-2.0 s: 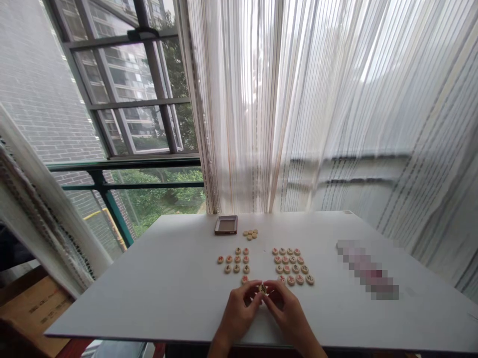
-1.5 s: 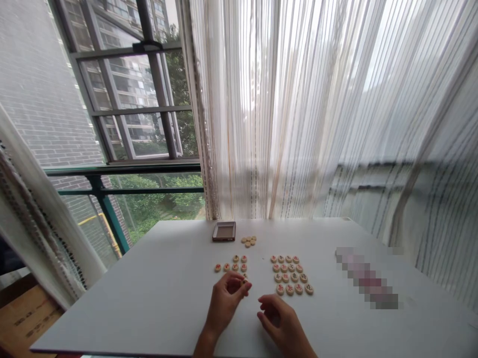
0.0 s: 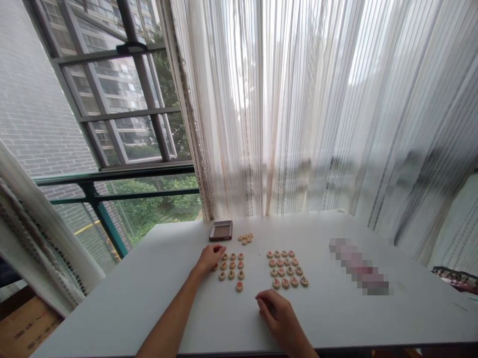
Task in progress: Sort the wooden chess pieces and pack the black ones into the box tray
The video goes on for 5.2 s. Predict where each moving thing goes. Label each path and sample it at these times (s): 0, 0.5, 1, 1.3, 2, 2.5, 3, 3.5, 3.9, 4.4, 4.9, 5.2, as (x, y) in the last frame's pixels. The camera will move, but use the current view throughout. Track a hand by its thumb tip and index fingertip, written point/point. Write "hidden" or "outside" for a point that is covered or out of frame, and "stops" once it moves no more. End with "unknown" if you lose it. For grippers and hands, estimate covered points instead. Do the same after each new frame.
round wooden chess piece, black character: (250, 236) (250, 236) (253, 234) (255, 235) (256, 296) (254, 298) (256, 299) (257, 302) (256, 297) (254, 299) (255, 301) (258, 297)
left hand: (226, 248)/(225, 244) (250, 236)/(249, 231) (258, 236)/(258, 231) (261, 235)/(264, 230) (256, 298)/(256, 297) (260, 304)/(257, 298) (261, 307)/(260, 295) (262, 309)/(262, 302) (260, 304)/(261, 294) (258, 300)/(257, 300) (252, 291)/(258, 305) (256, 296)/(258, 291)
right hand: (258, 300)/(256, 305) (262, 295)/(259, 297) (262, 296)/(259, 299) (263, 295)/(259, 296) (260, 298)/(256, 294) (259, 299)/(256, 299) (259, 298)/(257, 298) (260, 297)/(260, 304) (259, 300)/(256, 295) (256, 307)/(254, 299) (255, 307)/(254, 301) (257, 302)/(256, 295)

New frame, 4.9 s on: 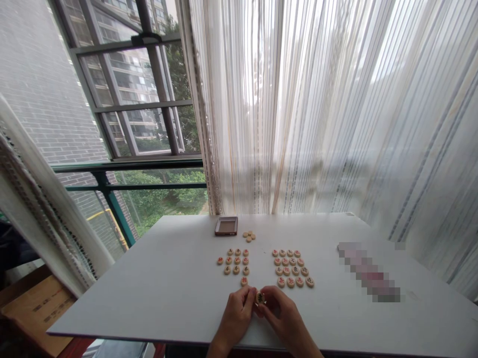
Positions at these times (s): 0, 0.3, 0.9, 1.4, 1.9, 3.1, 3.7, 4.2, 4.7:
round wooden chess piece, black character: (261, 298) (263, 294) (262, 295) (263, 300) (262, 293) (262, 292) (262, 299) (262, 299) (228, 289)
left hand: (258, 288)/(263, 302) (261, 293)/(263, 288) (266, 304)/(265, 295) (267, 306)/(267, 300) (264, 298)/(264, 290) (264, 299)/(265, 288) (269, 307)/(269, 302) (267, 302)/(267, 302) (228, 283)/(228, 284)
right hand: (260, 304)/(259, 298) (262, 299)/(261, 292) (262, 296)/(263, 298) (267, 292)/(265, 297) (264, 298)/(260, 291) stops

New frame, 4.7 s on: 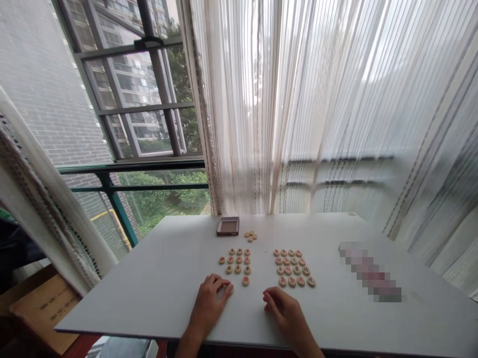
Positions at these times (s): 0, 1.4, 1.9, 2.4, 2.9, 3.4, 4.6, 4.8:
round wooden chess piece, red character: (255, 237) (255, 237) (255, 237) (254, 238) (259, 234) (264, 290) (265, 296) (266, 297)
left hand: (230, 282)/(230, 283) (239, 240)/(241, 238) (254, 233)/(253, 229) (257, 239)/(258, 234) (264, 233)/(266, 231) (265, 293)/(264, 288) (266, 303)/(268, 296) (266, 302)/(268, 298)
right hand: (265, 295)/(263, 302) (265, 295)/(263, 303) (266, 296)/(263, 304) (266, 296)/(263, 304) (266, 295)/(263, 303) (271, 289)/(267, 288) (263, 296)/(267, 301) (266, 294)/(266, 302)

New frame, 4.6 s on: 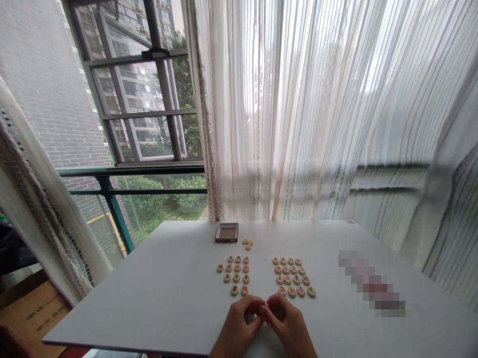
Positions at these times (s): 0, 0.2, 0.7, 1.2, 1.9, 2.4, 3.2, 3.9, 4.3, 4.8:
left hand: (266, 314)/(267, 307) (266, 313)/(267, 309) (263, 309)/(265, 298) (264, 304)/(263, 306) (263, 304)/(265, 298) (267, 315)/(269, 307) (265, 307)/(265, 301) (262, 303)/(264, 301) (264, 307)/(265, 299) (268, 317)/(269, 309)
right hand: (263, 306)/(266, 312) (265, 304)/(265, 313) (264, 306)/(262, 300) (262, 314)/(260, 307) (265, 307)/(261, 302) (264, 305)/(267, 313) (263, 312)/(261, 304) (262, 310)/(263, 304) (265, 305)/(262, 303) (268, 301)/(267, 312)

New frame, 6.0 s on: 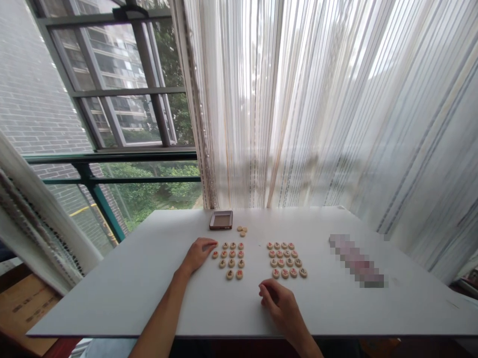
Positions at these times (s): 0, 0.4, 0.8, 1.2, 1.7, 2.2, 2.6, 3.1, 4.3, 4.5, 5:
round wooden chess piece, dark character: (243, 234) (243, 234) (243, 234) (244, 234) (251, 242) (258, 280) (256, 281) (252, 286) (255, 287) (255, 285) (254, 290)
left hand: (215, 246)/(217, 243) (217, 247)/(218, 245) (217, 247)/(219, 245) (212, 243)/(216, 240) (215, 246)/(219, 244) (223, 250)/(226, 245) (253, 281)/(253, 280) (254, 286)/(255, 277) (258, 291)/(258, 282) (256, 289)/(256, 279) (255, 285)/(256, 288)
right hand: (260, 286)/(259, 294) (254, 274)/(252, 280) (239, 231)/(238, 225) (242, 242)/(241, 235) (247, 242)/(244, 238) (259, 280)/(257, 273) (255, 288)/(256, 281) (255, 289)/(252, 284) (258, 285)/(255, 284) (256, 289)/(253, 282) (252, 295)/(252, 288)

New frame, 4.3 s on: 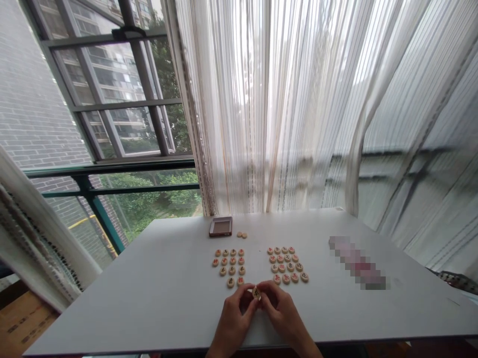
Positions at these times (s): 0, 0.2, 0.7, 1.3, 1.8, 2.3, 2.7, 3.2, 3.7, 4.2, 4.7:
left hand: (259, 297)/(260, 287) (257, 296)/(258, 285) (256, 291)/(258, 294) (255, 291)/(256, 288) (260, 300)/(260, 290) (259, 296)/(257, 287) (257, 293)/(257, 289) (253, 288)/(256, 292) (259, 297)/(259, 288) (261, 305)/(261, 296) (262, 301)/(260, 294)
right hand: (259, 291)/(256, 291) (257, 295)/(254, 288) (254, 302)/(253, 295) (256, 296)/(253, 288) (257, 293)/(256, 293) (258, 293)/(256, 288) (257, 295)/(254, 290) (257, 296)/(253, 291) (259, 292)/(255, 289) (256, 295)/(258, 299) (260, 290)/(254, 295)

